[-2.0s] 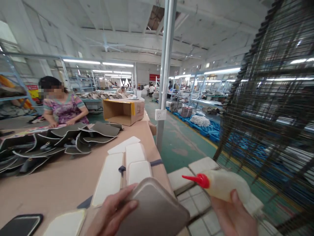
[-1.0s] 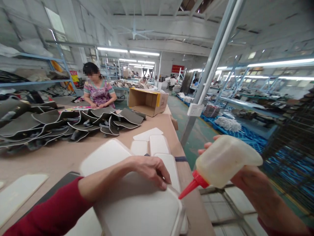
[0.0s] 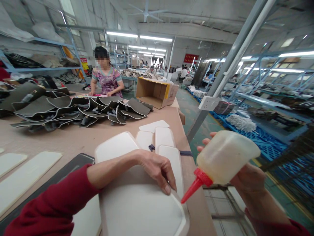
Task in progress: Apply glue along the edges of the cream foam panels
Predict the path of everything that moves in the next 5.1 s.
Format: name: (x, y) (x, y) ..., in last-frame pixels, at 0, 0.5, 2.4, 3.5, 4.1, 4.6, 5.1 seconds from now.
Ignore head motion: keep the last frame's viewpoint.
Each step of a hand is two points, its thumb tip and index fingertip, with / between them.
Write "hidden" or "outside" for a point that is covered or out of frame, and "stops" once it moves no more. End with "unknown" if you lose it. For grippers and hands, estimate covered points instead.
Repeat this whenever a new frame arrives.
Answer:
glue bottle with red nozzle: (223, 159) (228, 166) (225, 167) hidden hidden hidden hidden
cream foam panel: (137, 195) (137, 209) (132, 206) (129, 193) (126, 196) (125, 197) (124, 189)
left hand: (169, 198)/(179, 203) (177, 222)/(190, 224) (168, 213)/(184, 214) (163, 175)/(163, 176) (158, 167)/(158, 170) (156, 163)/(155, 167) (150, 153)/(151, 156)
right hand: (240, 159)/(215, 136) (247, 165)/(216, 140) (244, 166)/(217, 140) unknown

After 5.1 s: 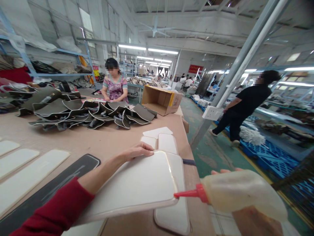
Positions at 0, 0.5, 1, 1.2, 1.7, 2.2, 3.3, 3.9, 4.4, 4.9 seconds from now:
glue bottle with red nozzle: hidden (243, 185) (235, 182) (232, 182) (226, 182) (223, 186) hidden hidden (255, 167) (240, 162)
cream foam panel: (130, 187) (136, 188) (142, 189) (144, 190) (145, 190) (144, 191) (144, 186) (144, 178) (132, 175) (118, 195)
left hand: (155, 155)/(156, 159) (154, 148)/(155, 148) (154, 149)/(152, 150) (153, 149)/(150, 151) (153, 148)/(148, 150) (152, 147)/(148, 149) (150, 141)/(149, 143) (145, 137)/(142, 138) (147, 140)/(148, 141) (153, 174)/(153, 181)

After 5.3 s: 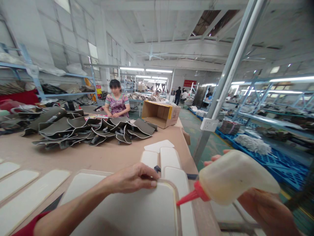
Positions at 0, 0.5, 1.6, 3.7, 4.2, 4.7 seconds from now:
glue bottle with red nozzle: (232, 177) (248, 180) (220, 181) (217, 181) (197, 197) (197, 198)
cream foam panel: (128, 211) (129, 203) (145, 188) (147, 172) (154, 171) (159, 180)
left hand: (158, 187)/(159, 194) (146, 158)/(147, 158) (137, 149)/(137, 150) (125, 149)/(128, 147) (129, 168)/(129, 163) (133, 177)/(133, 171)
right hand: (244, 184)/(231, 153) (257, 183)/(246, 168) (227, 187)/(210, 175) (224, 184)/(213, 174) (208, 198)/(199, 191) (207, 196)/(198, 190)

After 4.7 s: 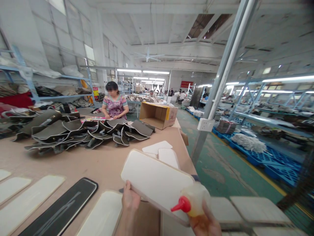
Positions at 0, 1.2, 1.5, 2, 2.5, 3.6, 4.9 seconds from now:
glue bottle with red nozzle: (195, 200) (212, 213) (248, 185) (233, 188) (227, 190) (243, 188) hidden
cream foam panel: (157, 183) (162, 197) (154, 199) (147, 219) (145, 222) (144, 217) (137, 209)
left hand: (130, 181)/(131, 174) (168, 184)/(174, 180) (157, 182)/(169, 179) (153, 196)/(169, 194) (154, 199)/(170, 199) (148, 191)/(160, 183) (146, 182)/(154, 180)
right hand: (205, 198)/(196, 192) (223, 213)/(214, 207) (261, 187)/(244, 172) (245, 191)/(223, 162) (241, 191)/(216, 162) (250, 194)/(234, 166) unknown

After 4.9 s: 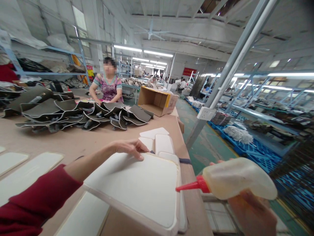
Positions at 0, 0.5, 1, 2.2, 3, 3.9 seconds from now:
glue bottle with red nozzle: hidden (234, 182) (236, 184) (238, 181) (224, 181) (213, 182)
cream foam panel: (135, 186) (135, 181) (134, 175) (142, 182) (142, 182) (142, 187)
left hand: (145, 163)/(152, 162) (144, 161)/(152, 161) (144, 158)/(149, 159) (147, 158)/(151, 158) (147, 158)/(150, 160) (149, 156)/(148, 159)

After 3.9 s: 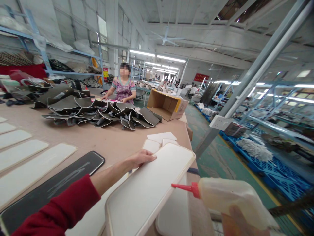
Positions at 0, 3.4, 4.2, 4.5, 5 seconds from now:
glue bottle with red nozzle: (228, 198) (206, 160) (203, 180) (197, 181) (188, 182)
cream foam panel: (150, 190) (156, 175) (158, 169) (157, 168) (161, 166)
left hand: (159, 159)/(157, 162) (163, 149)/(160, 151) (157, 151)/(158, 148) (157, 152)/(160, 148) (159, 154)/(163, 150)
right hand: (227, 203)/(239, 196) (211, 162)/(216, 157) (214, 179)/(219, 169) (203, 184)/(208, 173) (200, 175)/(204, 167)

